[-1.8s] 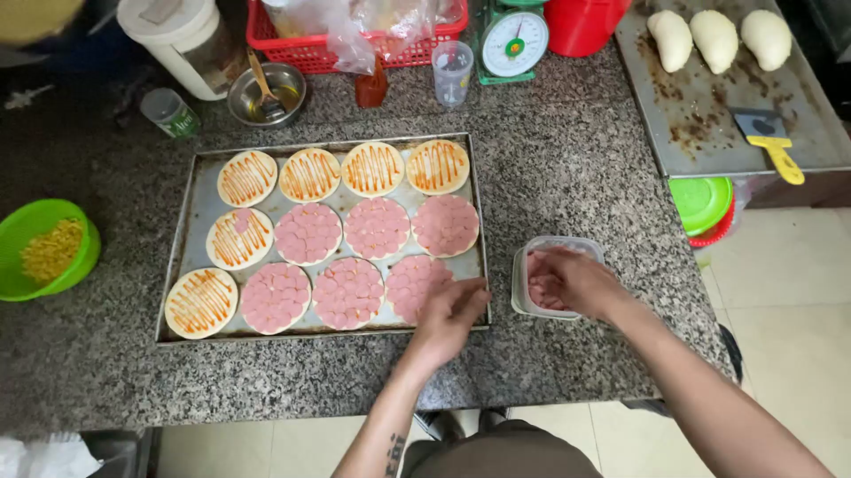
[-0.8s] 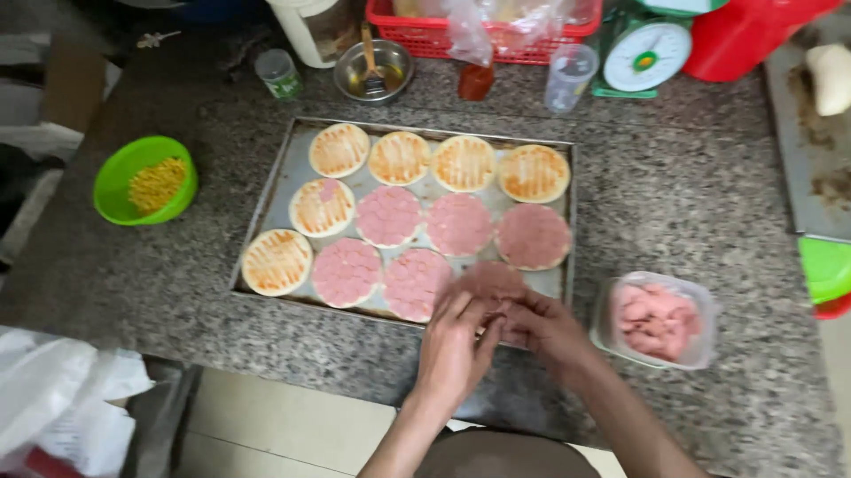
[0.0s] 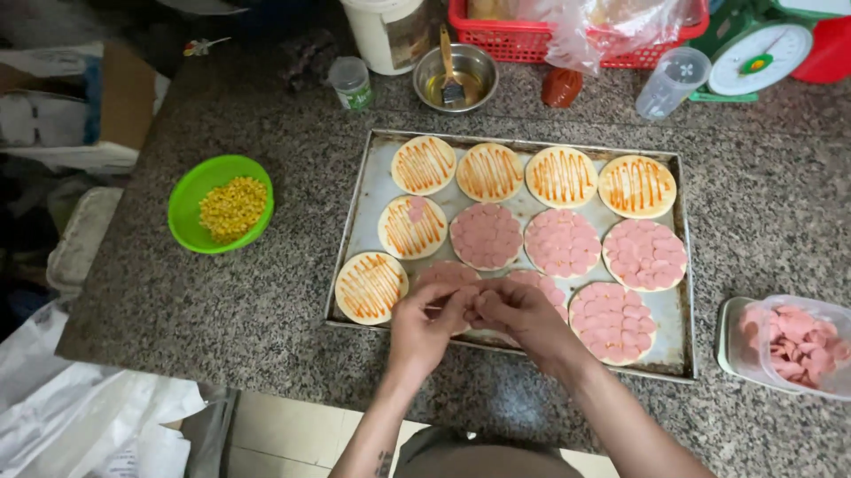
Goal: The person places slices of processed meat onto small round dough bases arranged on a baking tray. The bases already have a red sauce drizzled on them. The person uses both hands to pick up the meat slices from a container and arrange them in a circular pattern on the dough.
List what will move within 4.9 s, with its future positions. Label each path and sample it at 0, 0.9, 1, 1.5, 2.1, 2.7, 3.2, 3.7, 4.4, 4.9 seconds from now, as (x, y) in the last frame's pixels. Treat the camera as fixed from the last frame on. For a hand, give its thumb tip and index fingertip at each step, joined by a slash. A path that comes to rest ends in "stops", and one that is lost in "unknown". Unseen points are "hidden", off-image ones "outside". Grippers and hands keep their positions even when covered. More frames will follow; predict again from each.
handful of pink meat slices: (479, 305) (450, 239) (449, 239) (450, 244) (440, 244) (423, 262) (444, 258) (440, 257) (436, 257) (443, 261)
left hand: (466, 298)/(465, 294) (408, 229)/(406, 230) (422, 232)/(419, 233) (413, 230)/(407, 231) (414, 230)/(404, 231) (412, 246)/(409, 245) (412, 240)/(407, 240) (410, 233)/(402, 235) (388, 241)/(387, 247) (413, 254)/(408, 254)
right hand: (478, 295)/(468, 289) (445, 252)/(435, 224) (440, 251)/(435, 225) (447, 238)/(440, 239) (443, 230)/(433, 238) (422, 252)/(414, 253) (440, 257)/(439, 245) (445, 239)/(439, 245) (433, 252)/(429, 242) (441, 259)/(445, 245)

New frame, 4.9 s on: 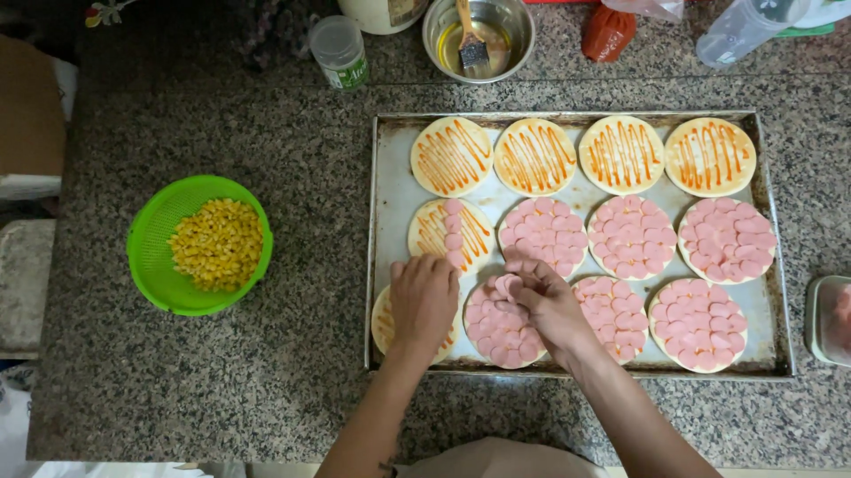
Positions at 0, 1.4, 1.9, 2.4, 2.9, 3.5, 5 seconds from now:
handful of pink meat slices: (505, 287) (491, 274) (487, 275) (482, 270) (481, 268) (485, 253) (477, 248)
left hand: (457, 273)/(451, 275) (481, 275)/(477, 268) (481, 274)/(473, 267) (470, 270)/(470, 262) (472, 270)/(467, 270) (439, 249)/(437, 249) (468, 246)/(473, 229)
right hand: (505, 286)/(502, 265) (503, 262)/(490, 256) (489, 253)/(485, 259) (476, 253)/(470, 265) (481, 248)/(472, 259) (499, 233)/(487, 241) (486, 237)/(475, 233)

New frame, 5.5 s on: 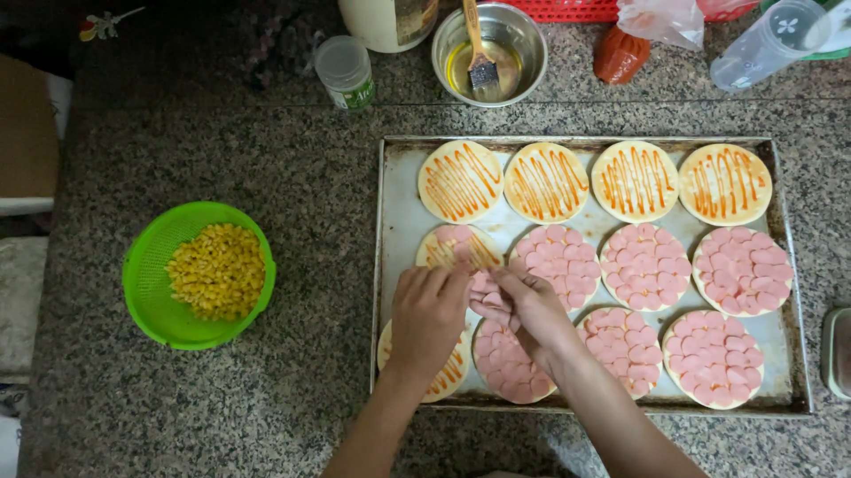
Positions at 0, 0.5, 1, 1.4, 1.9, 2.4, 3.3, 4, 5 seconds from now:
handful of pink meat slices: (485, 288) (500, 278) (496, 282) (493, 284) (477, 292) (486, 291) (484, 287) (463, 298) (489, 299)
left hand: (470, 280)/(466, 282) (413, 247)/(412, 249) (428, 244)/(421, 251) (427, 247)/(419, 250) (467, 288)/(462, 283) (429, 261)/(422, 261) (427, 257)/(411, 265) (456, 297)/(449, 297) (430, 280)/(428, 279)
right hand: (491, 269)/(482, 270) (497, 268)/(492, 263) (495, 274)/(492, 266) (494, 272)/(486, 267) (478, 278)/(469, 273) (483, 305)/(465, 273) (482, 282)/(474, 274) (461, 305)/(456, 293) (474, 293)/(467, 296)

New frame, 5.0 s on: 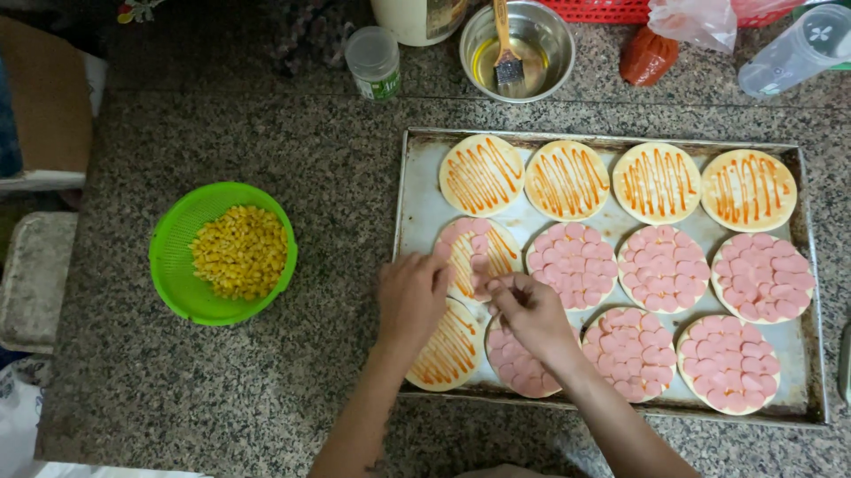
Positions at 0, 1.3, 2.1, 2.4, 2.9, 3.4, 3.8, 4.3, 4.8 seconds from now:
handful of pink meat slices: hidden hidden hidden hidden outside outside outside (807, 384) (608, 355)
left hand: (448, 273)/(445, 272) (426, 266)/(417, 281) (541, 317)/(542, 313) (771, 376)/(772, 361) outside outside outside outside/(840, 387) (615, 360)/(615, 354)
right hand: (491, 288)/(483, 291) (502, 293)/(491, 296) (764, 355)/(748, 353) outside outside outside outside (786, 370)/(764, 345) (603, 332)/(591, 338)

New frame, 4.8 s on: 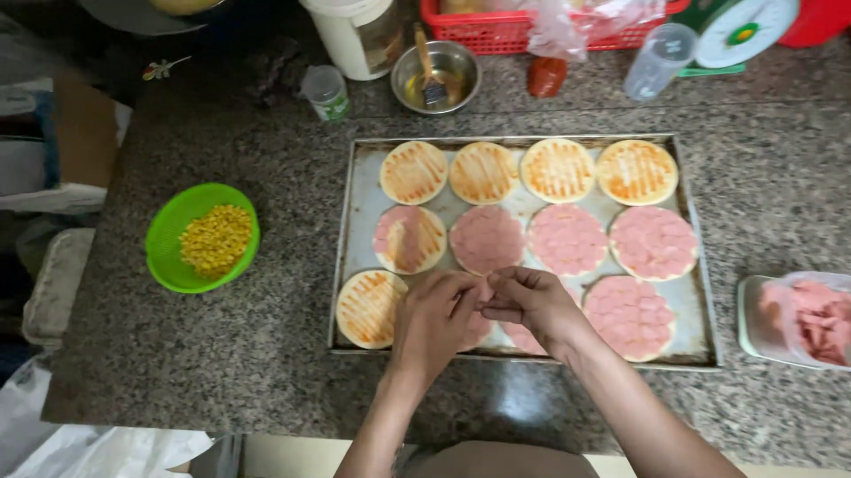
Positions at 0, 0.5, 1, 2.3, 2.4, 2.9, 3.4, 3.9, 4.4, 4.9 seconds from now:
handful of pink meat slices: (485, 291) (453, 267) (445, 271) (440, 272) (441, 272) (437, 271) (425, 272) (419, 259) (422, 261) (447, 258)
left hand: (478, 285)/(481, 282) (354, 259)/(352, 261) (385, 258)/(381, 261) (403, 268)/(400, 269) (399, 267)/(395, 269) (395, 260)/(387, 267) (414, 266)/(414, 261) (403, 255)/(398, 257) (413, 255)/(407, 255) (400, 225)/(398, 225)
right hand: (487, 277)/(482, 286) (451, 263)/(448, 263) (446, 268)/(445, 261) (440, 266)/(437, 265) (441, 268)/(438, 265) (441, 260)/(438, 263) (433, 265)/(428, 263) (430, 257)/(427, 255) (432, 249)/(430, 250) (443, 251)/(442, 252)

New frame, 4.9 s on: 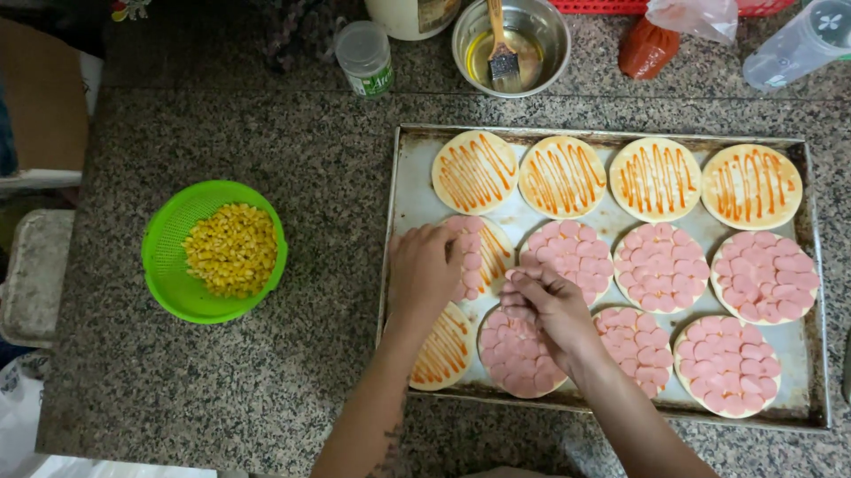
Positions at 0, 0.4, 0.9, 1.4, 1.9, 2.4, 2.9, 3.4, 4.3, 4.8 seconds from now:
handful of pink meat slices: (516, 283) (514, 286) (498, 280) (507, 294) (513, 314) (498, 299) (510, 307) (504, 312) (510, 295) (500, 298)
left hand: (461, 243)/(456, 241) (456, 238)/(447, 243) (489, 257)/(480, 264) (495, 303)/(492, 306) (503, 316)/(510, 301) (490, 297)/(476, 296) (497, 305)/(497, 302) (494, 316)/(489, 321) (456, 255)/(448, 256) (498, 294)/(497, 281)
right hand: (513, 276)/(507, 273) (509, 278)/(504, 276) (509, 269)/(496, 270) (525, 279)/(502, 265) (518, 289)/(485, 262) (500, 298)/(486, 280) (514, 275)/(490, 291) (498, 291)/(488, 289) (504, 293)/(499, 281) (501, 290)/(496, 282)

